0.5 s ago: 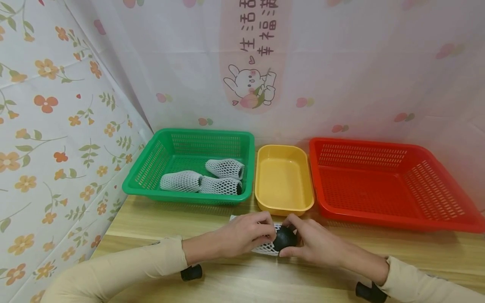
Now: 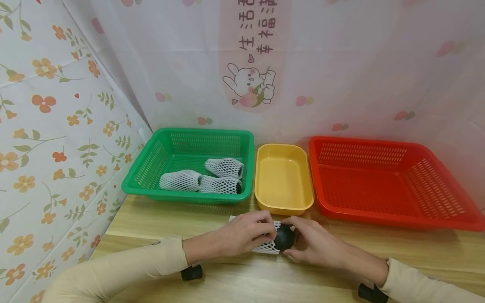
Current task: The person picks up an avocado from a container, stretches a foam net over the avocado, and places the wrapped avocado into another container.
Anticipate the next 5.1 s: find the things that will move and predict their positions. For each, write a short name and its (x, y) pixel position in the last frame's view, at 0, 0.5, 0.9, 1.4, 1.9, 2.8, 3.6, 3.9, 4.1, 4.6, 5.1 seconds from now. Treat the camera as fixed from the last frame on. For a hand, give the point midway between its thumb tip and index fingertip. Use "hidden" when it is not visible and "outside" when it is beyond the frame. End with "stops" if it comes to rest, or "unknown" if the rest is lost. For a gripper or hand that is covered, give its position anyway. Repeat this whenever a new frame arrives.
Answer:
dark green avocado: (280, 237) (278, 236) (278, 235) (276, 237) (272, 240) (265, 241) (267, 242) (262, 239) (260, 239) (256, 237) (252, 233)
white foam net sleeve: (263, 242) (265, 240) (267, 239) (268, 241) (269, 242) (265, 240) (268, 241) (264, 238) (263, 239) (260, 237) (255, 233)
left hand: (275, 242) (276, 242) (277, 243) (278, 244) (281, 247) (269, 243) (274, 243) (271, 240) (268, 240) (266, 238) (262, 235)
right hand: (284, 241) (281, 242) (281, 239) (279, 243) (279, 246) (278, 243) (280, 244) (282, 239) (286, 234) (318, 206) (325, 208)

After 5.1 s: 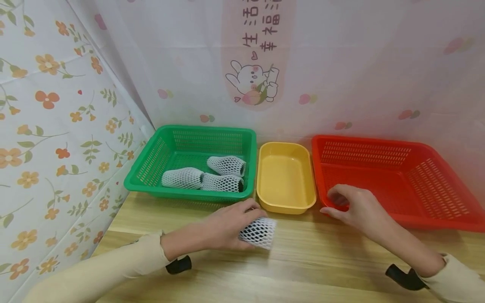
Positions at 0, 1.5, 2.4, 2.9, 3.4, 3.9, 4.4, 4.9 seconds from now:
dark green avocado: (254, 231) (218, 176) (197, 159) (192, 156) (196, 153) (196, 157) stops
white foam net sleeve: (257, 231) (221, 176) (199, 159) (195, 156) (198, 153) (196, 157) stops
left hand: (264, 234) (224, 176) (201, 159) (197, 157) (199, 152) (198, 157) stops

